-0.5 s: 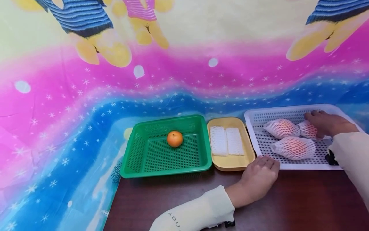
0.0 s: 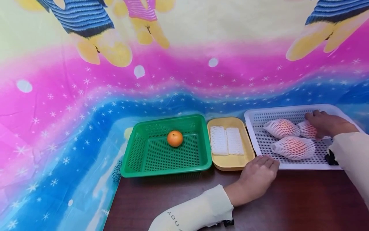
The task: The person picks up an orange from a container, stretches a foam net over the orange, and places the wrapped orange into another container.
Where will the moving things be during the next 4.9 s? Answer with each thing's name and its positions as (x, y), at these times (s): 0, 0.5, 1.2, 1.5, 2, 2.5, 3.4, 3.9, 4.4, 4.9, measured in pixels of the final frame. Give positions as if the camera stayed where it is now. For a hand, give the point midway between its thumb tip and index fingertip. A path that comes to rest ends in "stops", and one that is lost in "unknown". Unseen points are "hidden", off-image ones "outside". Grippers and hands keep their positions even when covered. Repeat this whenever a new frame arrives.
orange: (175, 139) (175, 139) (175, 139) (175, 139) (174, 139) (174, 140) (173, 137) (189, 134) (208, 150) (223, 171)
left hand: (279, 168) (257, 170) (161, 171) (158, 172) (158, 171) (155, 170) (154, 169) (154, 168) (184, 158) (225, 170)
right hand: (317, 131) (297, 117) (188, 134) unknown

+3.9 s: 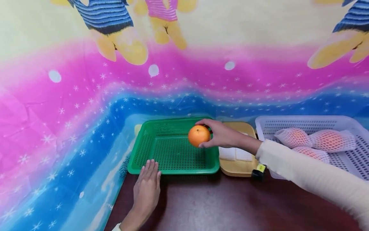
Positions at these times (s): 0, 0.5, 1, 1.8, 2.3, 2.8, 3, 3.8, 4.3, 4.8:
orange: (199, 136) (218, 154) (232, 177) (242, 201) (241, 203) stops
white foam net sleeve: (227, 152) (227, 152) (227, 152) (227, 152) (227, 152) (227, 152) (227, 152) (227, 152) (227, 146) (225, 145)
left hand: (161, 168) (193, 161) (234, 177) (244, 200) (243, 201) stops
right hand: (199, 136) (219, 155) (234, 180) (242, 204) (241, 206) (235, 173) (231, 150) (227, 137) stops

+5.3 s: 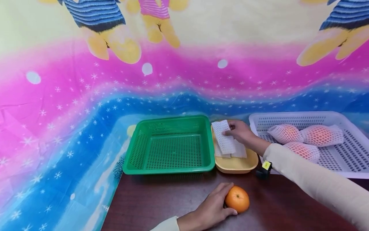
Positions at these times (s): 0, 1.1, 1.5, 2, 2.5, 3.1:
white foam net sleeve: (224, 137) (235, 152) (240, 159) (242, 161) (241, 166) (242, 184)
left hand: (238, 198) (238, 198) (238, 188) (233, 173) (231, 167) (233, 171)
right hand: (227, 133) (237, 145) (243, 154) (247, 160) (246, 169) (242, 168)

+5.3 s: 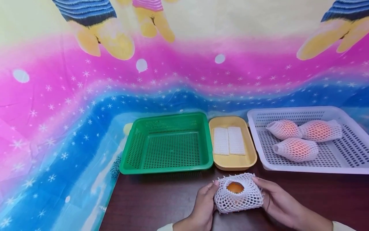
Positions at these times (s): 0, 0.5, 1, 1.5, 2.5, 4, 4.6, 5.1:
orange: (236, 195) (236, 195) (236, 195) (235, 193) (235, 189) (234, 181) (240, 182) (289, 146)
white foam net sleeve: (238, 195) (238, 196) (236, 196) (235, 195) (235, 191) (234, 182) (239, 183) (288, 147)
left hand: (223, 182) (223, 185) (224, 186) (223, 183) (225, 179) (229, 173) (237, 174) (259, 170)
right hand: (254, 179) (249, 180) (246, 184) (244, 181) (243, 176) (242, 172) (243, 178) (291, 149)

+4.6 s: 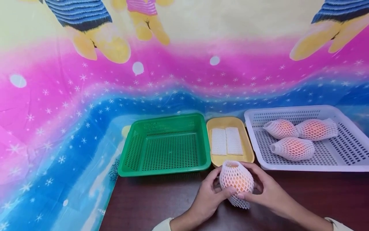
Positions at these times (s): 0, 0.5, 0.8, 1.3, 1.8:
orange: (236, 182) (284, 145) (324, 131) (335, 141) (326, 150)
white foam net sleeve: (236, 183) (284, 146) (324, 131) (334, 141) (325, 150)
left hand: (234, 174) (256, 170) (269, 173) (277, 165) (275, 165)
right hand: (240, 178) (287, 149) (326, 133) (340, 143) (328, 152)

